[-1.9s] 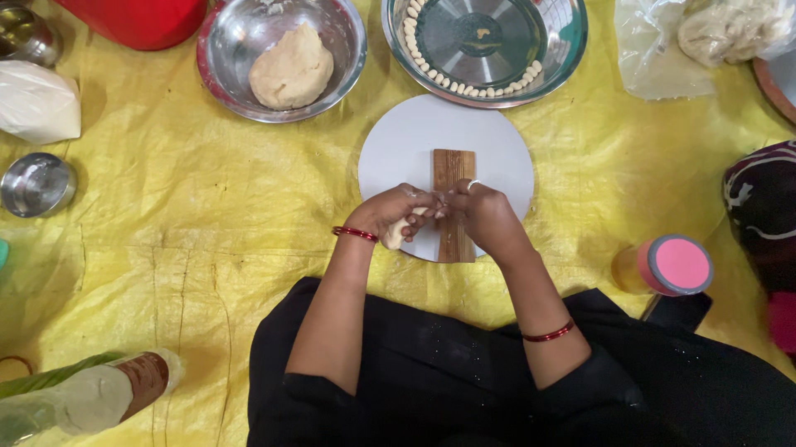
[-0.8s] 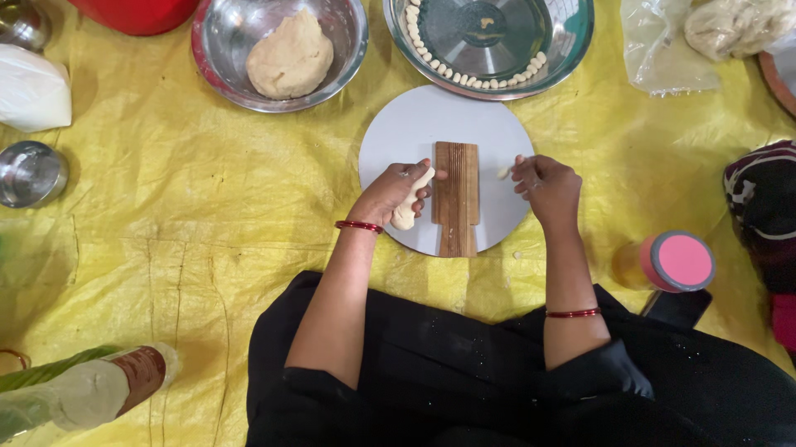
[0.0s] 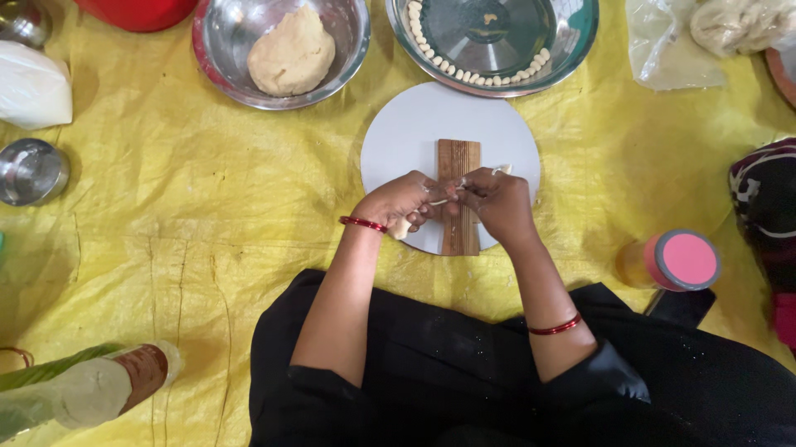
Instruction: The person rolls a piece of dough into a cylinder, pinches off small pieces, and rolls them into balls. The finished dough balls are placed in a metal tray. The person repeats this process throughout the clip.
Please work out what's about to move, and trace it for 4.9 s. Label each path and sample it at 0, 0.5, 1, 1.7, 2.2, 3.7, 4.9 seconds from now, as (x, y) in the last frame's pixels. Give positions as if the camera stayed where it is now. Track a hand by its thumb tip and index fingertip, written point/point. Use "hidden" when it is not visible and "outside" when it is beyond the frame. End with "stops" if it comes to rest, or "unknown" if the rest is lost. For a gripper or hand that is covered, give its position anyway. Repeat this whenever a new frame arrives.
dough cylinder: (412, 217) (409, 221) (411, 212) (415, 200) (418, 211) (405, 217) (403, 195)
left hand: (455, 190)/(448, 210) (449, 190)/(445, 209) (439, 179)/(433, 190) (431, 156)/(445, 184) (447, 175)/(450, 196) (442, 194)/(433, 210) (424, 150)/(428, 174)
right hand: (455, 193)/(456, 187) (459, 203)/(448, 187) (456, 198)/(456, 200) (522, 154)/(517, 168) (442, 199)/(444, 187) (446, 204)/(442, 194) (537, 157)/(518, 163)

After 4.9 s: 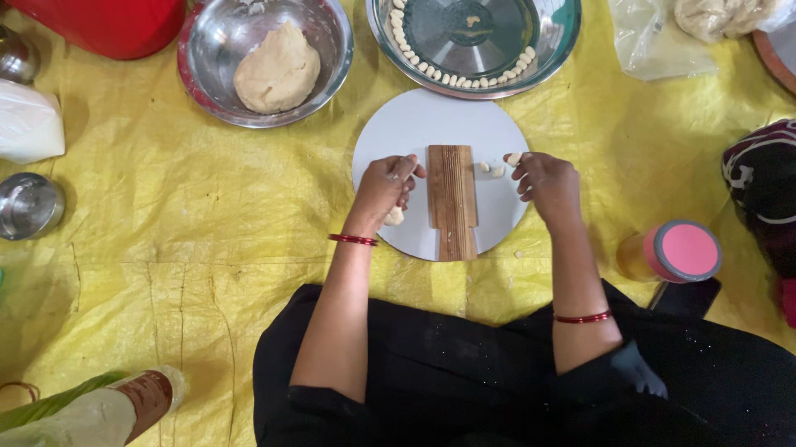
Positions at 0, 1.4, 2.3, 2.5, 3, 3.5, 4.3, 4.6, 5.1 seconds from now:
dough cylinder: (398, 202) (412, 227) (405, 208) (409, 191) (418, 203) (419, 208) (420, 210) (419, 213) (419, 219)
small dough piece: (514, 159) (491, 157) stops
small dough piece: hidden hidden hidden (541, 157) (519, 152) (510, 152) (515, 159) (502, 162) (496, 161)
left hand: (415, 156)/(421, 179) (450, 193)/(440, 217) (426, 166)/(433, 185) (395, 145)/(428, 168) (430, 172)/(441, 184) (435, 175)/(437, 162) (437, 176)/(440, 163) (440, 179)/(443, 165) (447, 190)/(449, 173)
right hand: (529, 156)/(511, 163) (448, 206)/(448, 193) (505, 181)/(497, 190) (555, 156)/(537, 153) (528, 161)/(526, 149) (524, 168)/(517, 152) (516, 159)/(521, 155) (508, 163)/(508, 153) (447, 205)/(443, 186)

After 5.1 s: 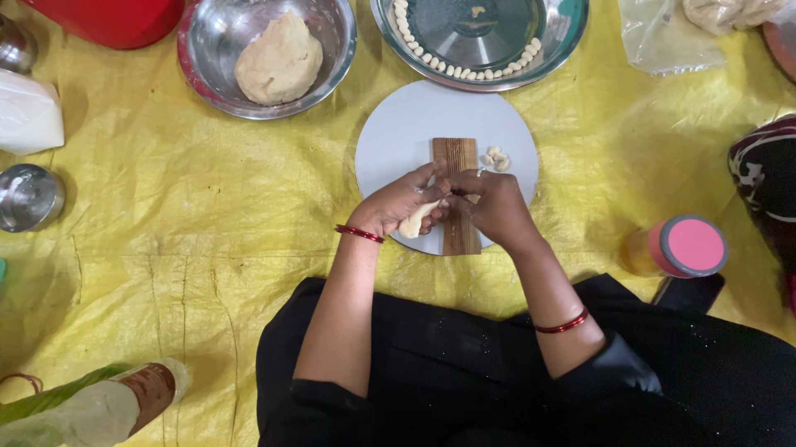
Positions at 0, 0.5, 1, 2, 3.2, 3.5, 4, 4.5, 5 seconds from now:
dough cylinder: (420, 215) (421, 204) (417, 209) (396, 169) (528, 189) (408, 186) (444, 201) (499, 195) (476, 177)
small dough piece: hidden hidden hidden (533, 152) (518, 148) stops
left hand: (448, 185)/(451, 168) (450, 184)/(447, 207) (449, 183)/(440, 203) (387, 136)/(405, 151) (516, 221)/(527, 169) (360, 149)/(364, 111) (421, 180)/(454, 166) (481, 206)/(484, 154) (440, 179)/(471, 141)
right hand: (448, 201)/(445, 181) (456, 194)/(449, 173) (455, 194)/(447, 173) (557, 147)/(542, 153) (567, 130)/(524, 101) (427, 247)/(426, 170) (454, 205)/(449, 133) (534, 144)/(516, 100) (461, 157)/(493, 103)

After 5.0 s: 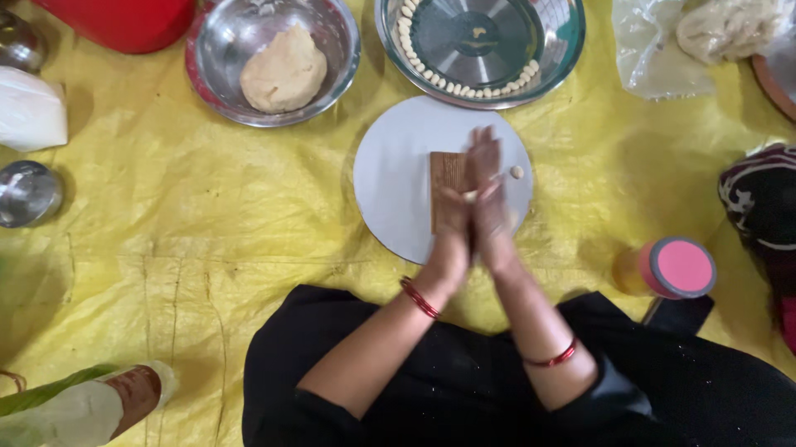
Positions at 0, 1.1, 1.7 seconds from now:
dough cylinder: (476, 200) (477, 206) (503, 199)
left hand: (441, 200)/(472, 164) (475, 202)/(460, 147) (480, 220)/(481, 150)
right hand: (464, 180)/(495, 130) (509, 195)/(489, 141) (544, 189)/(534, 124)

